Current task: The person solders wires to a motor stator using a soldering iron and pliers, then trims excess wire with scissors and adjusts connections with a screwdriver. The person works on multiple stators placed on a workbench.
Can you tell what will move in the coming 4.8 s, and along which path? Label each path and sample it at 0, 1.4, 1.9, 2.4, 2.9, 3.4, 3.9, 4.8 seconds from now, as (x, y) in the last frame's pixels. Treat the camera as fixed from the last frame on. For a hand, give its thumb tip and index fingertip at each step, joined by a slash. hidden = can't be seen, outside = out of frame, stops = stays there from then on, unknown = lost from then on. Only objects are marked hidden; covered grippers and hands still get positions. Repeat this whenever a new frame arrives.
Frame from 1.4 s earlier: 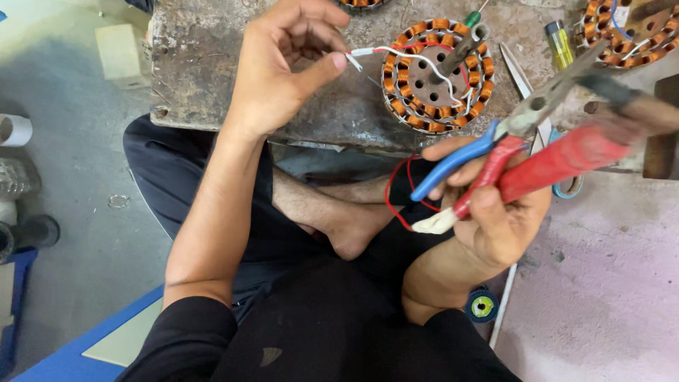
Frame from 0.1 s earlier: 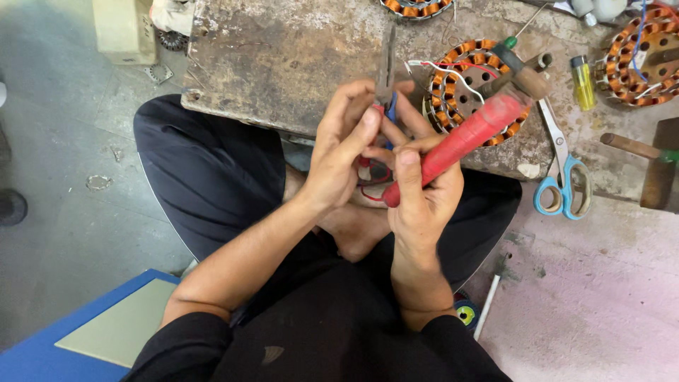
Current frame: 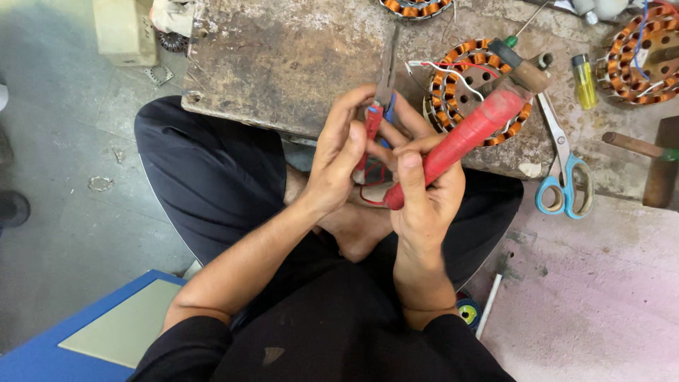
red and blue handled pliers: (381, 104) (369, 117) (364, 114) (369, 115) (371, 115) (372, 114) (373, 112) (381, 112)
red handled soldering iron: (467, 138) (524, 154) (527, 156) (529, 157) (528, 156) (529, 156) (567, 160) (519, 169)
copper-wound stator with red and white wires: (480, 92) (461, 88) (464, 87) (465, 88) (465, 89) (468, 88) (463, 99) (463, 99)
left hand: (360, 125)/(377, 95) (356, 127)/(373, 164) (350, 124)/(368, 162) (353, 123)/(369, 161) (356, 121)/(363, 162) stops
right hand: (410, 151)/(402, 147) (454, 155)/(455, 153) (461, 157)/(460, 153) (459, 158)/(459, 153) (458, 158)/(458, 154) (459, 158)/(461, 153) (508, 181)/(563, 172) (499, 189)/(532, 181)

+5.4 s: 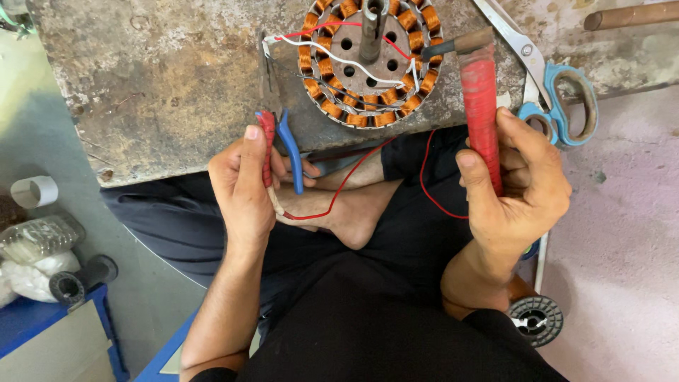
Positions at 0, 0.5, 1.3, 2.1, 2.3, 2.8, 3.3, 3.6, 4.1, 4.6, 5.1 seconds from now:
red handled soldering iron: (481, 111) (584, 165) (458, 113) (489, 126) (460, 125) (456, 120) (457, 117) (458, 118) (458, 150) (451, 146) (453, 145)
left hand: (249, 130)/(275, 180) (249, 128)/(275, 178) (240, 119)/(264, 175) (245, 118)/(266, 176) (243, 119)/(264, 175) (243, 118)/(266, 175) (245, 118)/(267, 174) (245, 118)/(267, 174) (242, 122)/(265, 175) (243, 121)/(264, 174) (248, 121)/(266, 174)
right hand: (462, 149)/(504, 125) (527, 175)/(597, 161) (439, 145)/(479, 118) (462, 158)/(518, 135) (443, 153)/(482, 128) (438, 150)/(477, 125) (440, 150)/(481, 122) (441, 150)/(479, 124) (438, 173)/(484, 156) (431, 168)/(468, 156) (432, 169)/(468, 156)

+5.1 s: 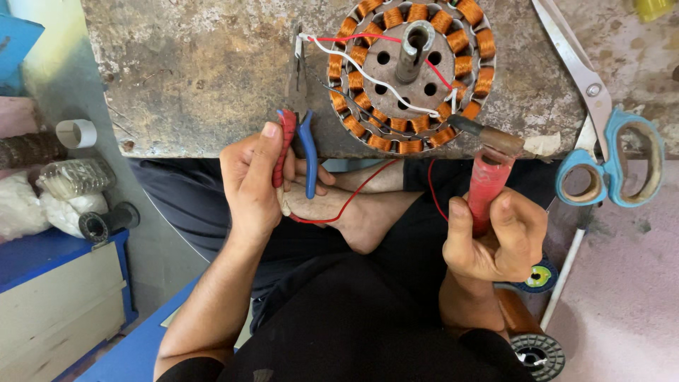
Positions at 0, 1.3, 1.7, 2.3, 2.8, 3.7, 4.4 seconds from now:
red handled soldering iron: (488, 183) (487, 183) (487, 185) (487, 185) (486, 186) (487, 201) (488, 200)
right hand: (459, 200)/(502, 201) (459, 200)/(498, 202) (460, 201)/(501, 203) (459, 200)/(499, 202) (459, 201)/(497, 204) (459, 209)/(502, 215) (463, 209)/(502, 216)

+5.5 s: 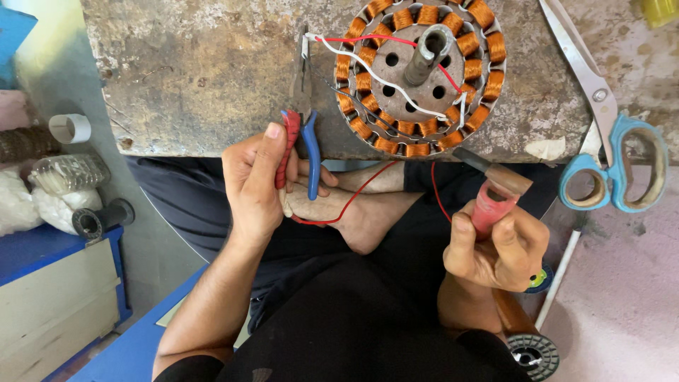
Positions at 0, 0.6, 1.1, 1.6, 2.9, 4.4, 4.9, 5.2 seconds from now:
red and blue handled pliers: (300, 110) (301, 111) (300, 111) (301, 109) (301, 111) (201, 87) hidden (204, 63)
red handled soldering iron: (492, 205) (490, 203) (490, 203) (506, 214) (536, 239) (455, 284) (475, 286) (481, 303)
copper-wound stator with red and white wires: (420, 73) (420, 73) (420, 73) (420, 73) (420, 73) (420, 73) (422, 153) (373, 77)
left hand: (268, 128)/(280, 183) (267, 129)/(280, 184) (267, 127)/(281, 182) (267, 129)/(280, 184) (267, 128)/(279, 183) (219, 101)/(230, 101) unknown
right hand: (466, 211)/(505, 219) (463, 212)/(502, 217) (463, 211)/(504, 220) (474, 216)/(517, 228) (493, 233)/(547, 252) (407, 277)/(444, 258) (421, 279)/(463, 265) (424, 291)/(467, 278)

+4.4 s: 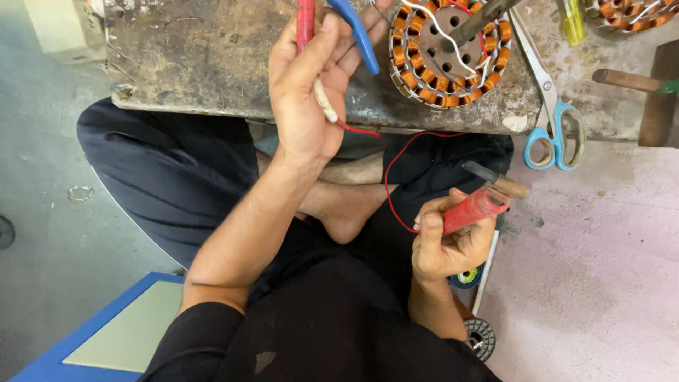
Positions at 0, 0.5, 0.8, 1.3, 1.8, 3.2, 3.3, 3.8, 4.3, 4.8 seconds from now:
red and blue handled pliers: (320, 8) outside outside outside (288, 112) (369, 146) (383, 148) (398, 136) (406, 131) (410, 130)
red handled soldering iron: (472, 209) (494, 200) (500, 210) (554, 219) (494, 22) (562, 198) (567, 218) (535, 236) (539, 237) (555, 183)
copper-wound stator with red and white wires: (449, 45) (505, 56) (458, 15) (458, 15) (433, 13) (437, 49) stops
left hand: (333, 24)/(341, 25) outside unknown
right hand: (431, 213)/(460, 193) (451, 204)/(482, 186) (455, 213)/(487, 195) (456, 173)/(499, 186) (442, 46)/(471, 55) (546, 151)/(571, 169) (565, 188)/(573, 192) (576, 224)/(570, 211) (578, 224)/(566, 217) (503, 190)/(537, 177)

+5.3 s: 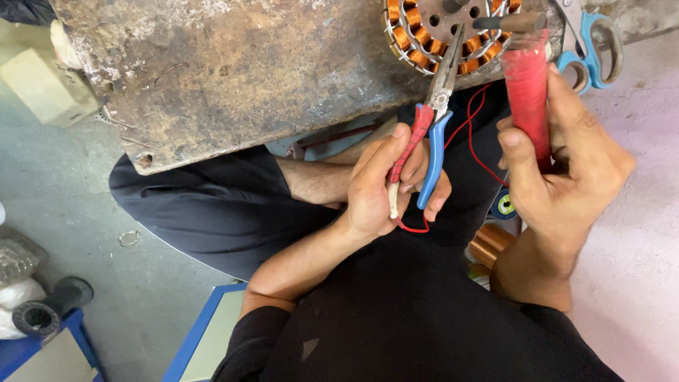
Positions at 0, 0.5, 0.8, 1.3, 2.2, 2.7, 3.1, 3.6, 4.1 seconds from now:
red and blue handled pliers: (435, 108) (434, 110) (436, 109) (436, 109) (301, 151) (75, 91) (158, 102) (265, 123) hidden
red handled soldering iron: (527, 90) (522, 89) (520, 89) (522, 87) (375, 175) (57, 56) (178, 94) (283, 121) (376, 87)
left hand: (391, 125)/(398, 177) (390, 126)/(398, 179) (391, 125)/(399, 179) (391, 125)/(398, 178) (333, 201)/(338, 191) (166, 109)/(157, 75) (207, 129)/(211, 105) (299, 126)/(286, 102) (368, 102)/(360, 89)
right hand: (504, 122)/(549, 78) (502, 116)/(544, 73) (499, 116)/(542, 74) (502, 117)/(545, 73) (375, 205)/(391, 160) (186, 172)/(97, 124) unknown

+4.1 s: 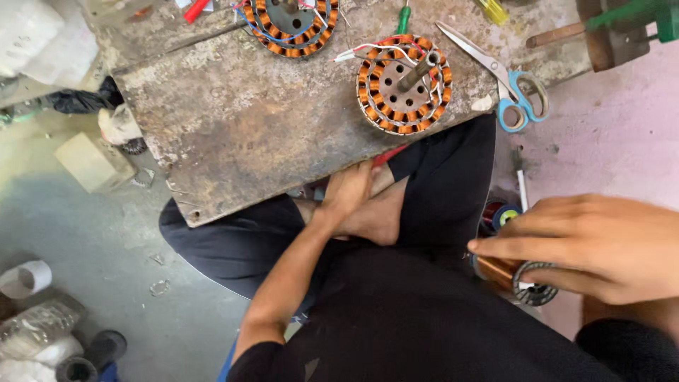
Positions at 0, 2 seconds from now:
blue handled scissors: (499, 70) (543, 156)
right hand: (509, 264)/(460, 229) (517, 191)/(526, 169)

